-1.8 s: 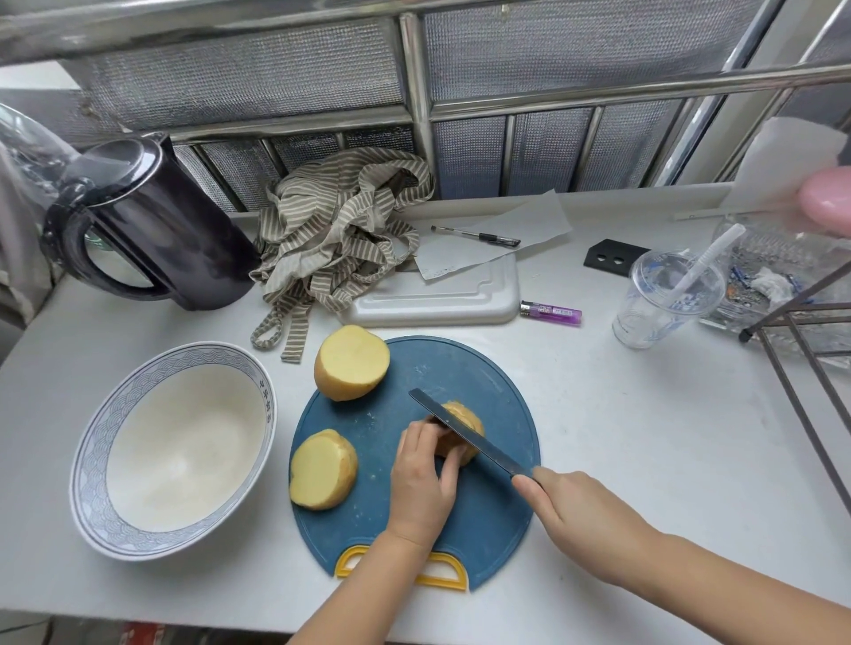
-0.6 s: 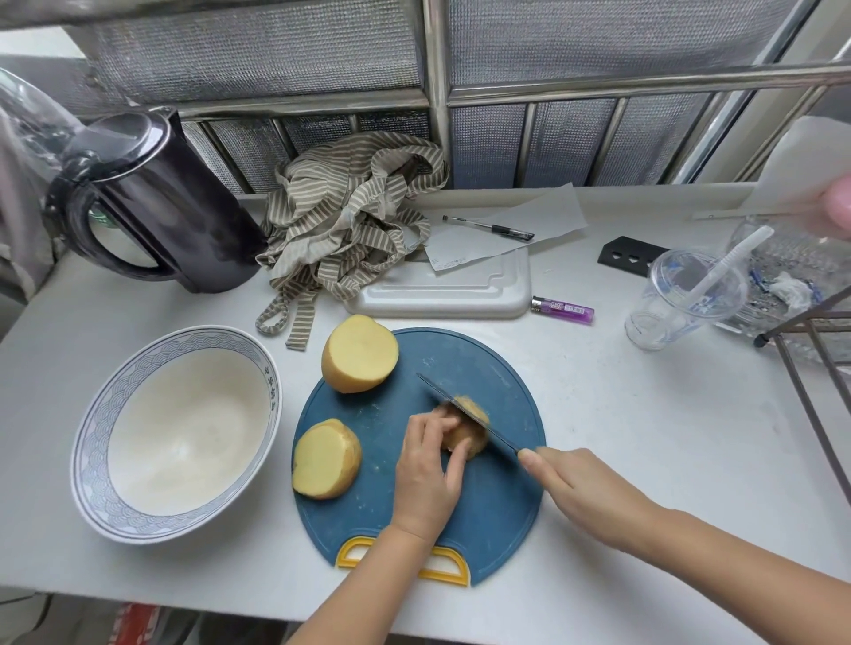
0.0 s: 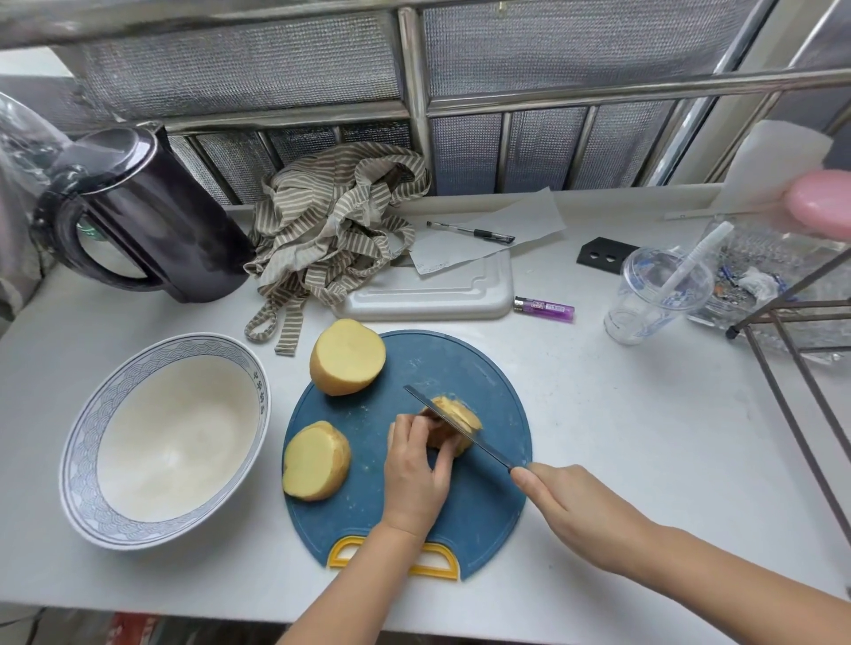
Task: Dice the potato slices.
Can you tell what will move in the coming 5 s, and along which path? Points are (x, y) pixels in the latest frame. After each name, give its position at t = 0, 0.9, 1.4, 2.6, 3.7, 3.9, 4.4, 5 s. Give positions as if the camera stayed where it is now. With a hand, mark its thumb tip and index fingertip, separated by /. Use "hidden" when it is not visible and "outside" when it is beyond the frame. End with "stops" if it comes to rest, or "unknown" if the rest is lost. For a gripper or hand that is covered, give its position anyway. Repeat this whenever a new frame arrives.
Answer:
black kitchen knife: (489, 451) (475, 436) (482, 442) (472, 445) (484, 452) (484, 451) (478, 453) (464, 440)
right hand: (512, 465)/(543, 505) (491, 449)/(518, 489) (503, 456)/(544, 491) (487, 449)/(519, 490) (506, 466)/(543, 502) (504, 464)/(542, 498) (495, 462)/(530, 496) (478, 448)/(499, 496)

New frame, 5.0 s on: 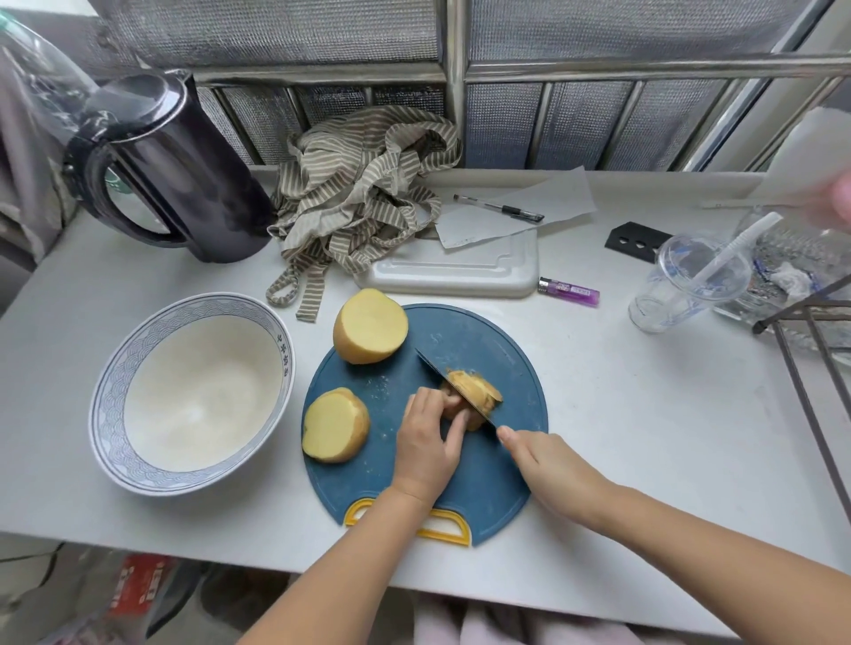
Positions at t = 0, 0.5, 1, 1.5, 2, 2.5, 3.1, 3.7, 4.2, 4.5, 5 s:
black kitchen knife: (484, 415) (498, 417) (500, 426) (496, 426) (484, 422) (487, 416) (503, 425) (495, 427) (491, 426) (477, 422) (490, 424)
left hand: (461, 409)/(452, 408) (464, 410)/(450, 404) (461, 412)/(447, 404) (459, 410)/(448, 413) (458, 411)/(448, 412) (462, 410)/(450, 406) (461, 411)/(445, 393) (456, 414)/(445, 415) (453, 412)/(440, 424) stops
right hand: (498, 424)/(515, 471) (515, 419)/(544, 458) (517, 426)/(546, 470) (510, 423)/(542, 466) (498, 422)/(526, 463) (502, 410)/(527, 454) (520, 424)/(550, 469) (510, 425)/(540, 471) (502, 421)/(537, 465) (492, 421)/(518, 462) (506, 421)/(532, 467)

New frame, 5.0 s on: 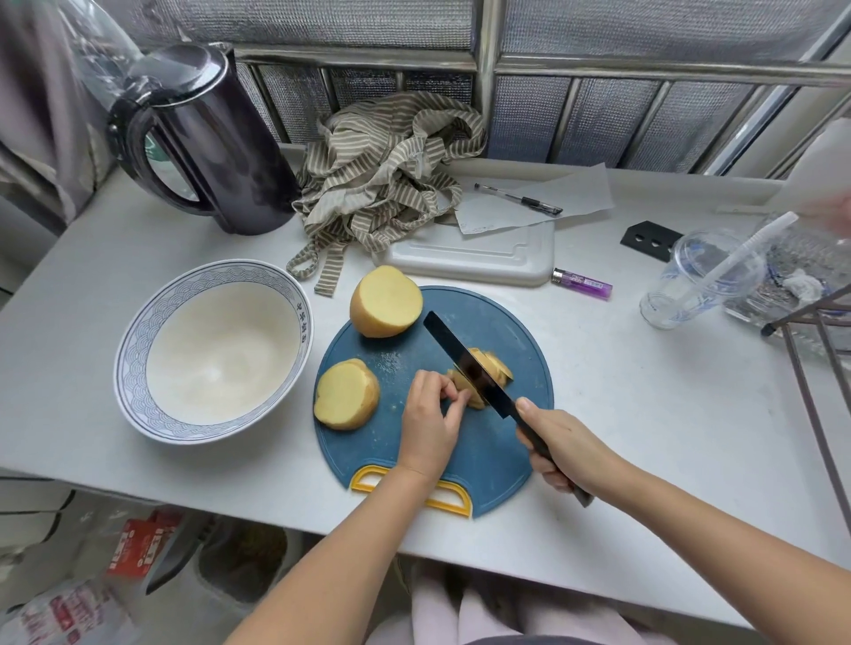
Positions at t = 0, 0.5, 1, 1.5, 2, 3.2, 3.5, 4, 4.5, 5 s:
black kitchen knife: (499, 399) (494, 403) (493, 405) (488, 409) (485, 408) (501, 408) (506, 411) (555, 393) (560, 371) (558, 383)
left hand: (463, 392)/(451, 398) (462, 394)/(448, 399) (463, 392)/(440, 397) (463, 392)/(430, 382) (461, 392)/(434, 382) (492, 378)/(486, 391) (495, 372)/(472, 393) (431, 321)/(442, 324) (450, 417)/(431, 396) (466, 427)/(510, 356)
right hand: (514, 398)/(537, 443) (510, 402)/(534, 447) (507, 401)/(532, 445) (503, 409)/(525, 452) (499, 407)/(520, 450) (510, 405)/(541, 444) (524, 412)/(557, 450) (579, 408)/(621, 446) (574, 390)/(605, 431) (574, 400)/(596, 445)

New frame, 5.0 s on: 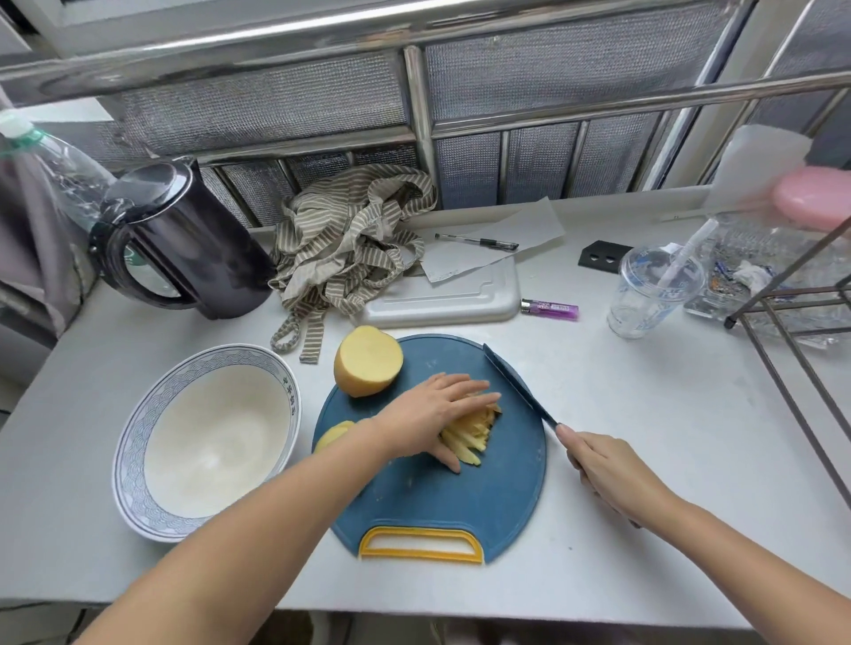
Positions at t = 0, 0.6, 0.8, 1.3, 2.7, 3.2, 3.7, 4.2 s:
black kitchen knife: (541, 411) (532, 430) (522, 440) (504, 451) (494, 446) (492, 458) (492, 439) (495, 464)
sliced potato piece: (469, 428) (456, 433) (454, 435) (451, 436) (451, 436) (456, 438) (461, 435) (465, 433)
left hand: (463, 470)/(494, 392) (470, 455)/(470, 404) (458, 473)/(468, 386) (438, 473)/(424, 390) (447, 471)/(419, 434) (474, 478)/(434, 393) (477, 454)/(446, 413) (475, 454)/(444, 415)
right hand: (558, 426)/(588, 467) (546, 445)/(573, 487) (534, 456)/(556, 500) (512, 471)/(526, 517) (503, 468)/(519, 513) (496, 479)/(506, 526) (498, 457)/(527, 502) (519, 488)/(547, 528)

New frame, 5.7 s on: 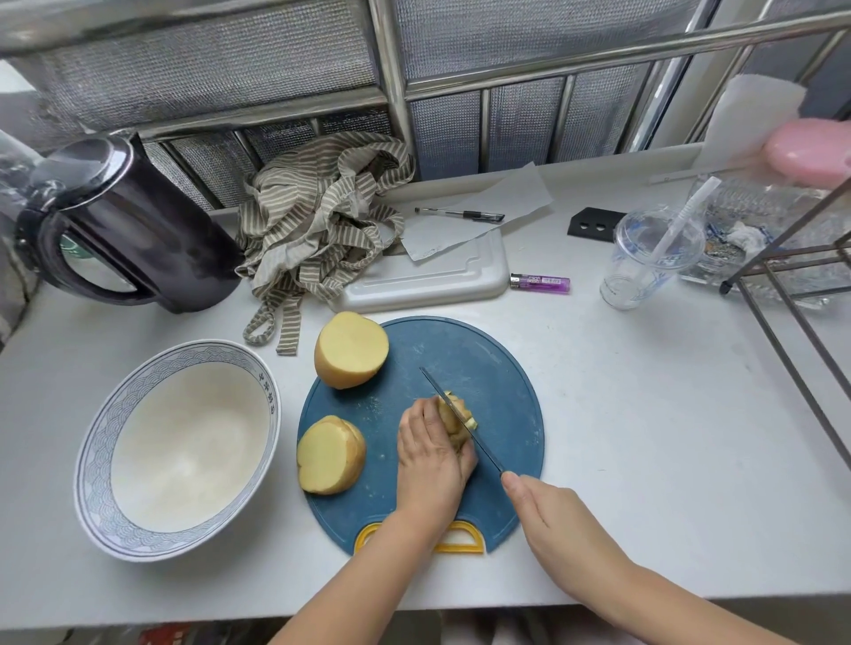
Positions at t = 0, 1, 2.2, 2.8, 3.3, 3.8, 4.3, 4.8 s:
black kitchen knife: (488, 453) (477, 440) (490, 446) (487, 445) (478, 445) (477, 444) (472, 447) (466, 435)
right hand: (506, 472)/(530, 519) (494, 451)/(520, 498) (505, 449)/(525, 500) (501, 440)/(527, 493) (489, 440)/(512, 497) (488, 443)/(510, 498) (485, 449)/(502, 506) (478, 440)/(489, 492)

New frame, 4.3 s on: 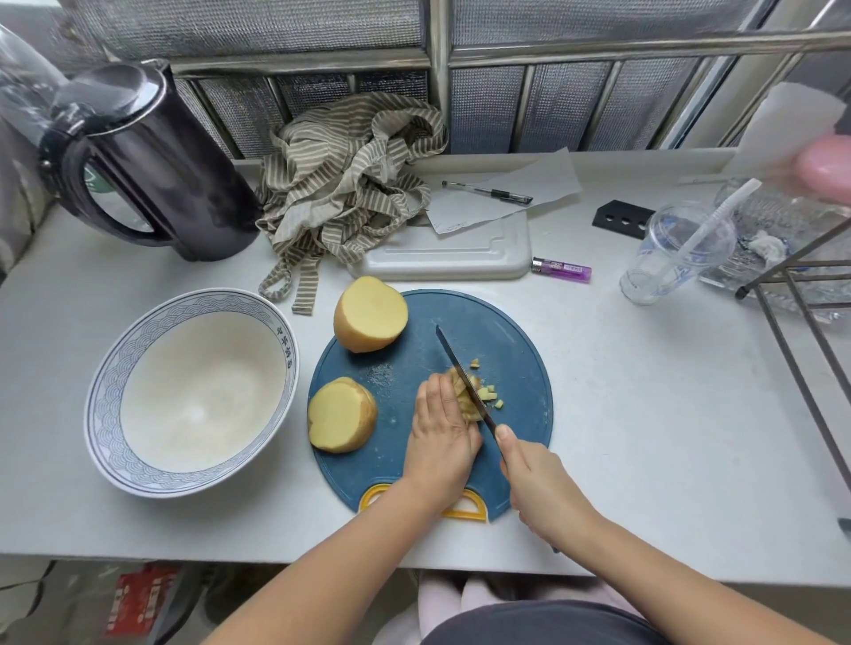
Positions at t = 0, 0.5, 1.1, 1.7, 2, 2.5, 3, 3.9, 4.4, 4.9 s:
black kitchen knife: (488, 419) (482, 407) (499, 406) (486, 428) (483, 426) (482, 421) (481, 419) (493, 412) (515, 410) (517, 412)
left hand: (470, 421)/(446, 380) (473, 424)/(446, 381) (472, 417)/(435, 362) (469, 416)/(440, 373) (466, 414)/(439, 385) (467, 413)/(441, 381) (466, 413)/(440, 382) (471, 413)/(441, 379) (486, 428)/(435, 362) (471, 425)/(427, 367)
right hand: (501, 421)/(512, 476) (492, 413)/(500, 463) (512, 410)/(528, 461) (500, 441)/(511, 490) (499, 441)/(508, 488) (496, 425)/(510, 481) (495, 420)/(511, 476) (509, 407)/(527, 458) (531, 403)/(549, 459) (532, 407)/(549, 459)

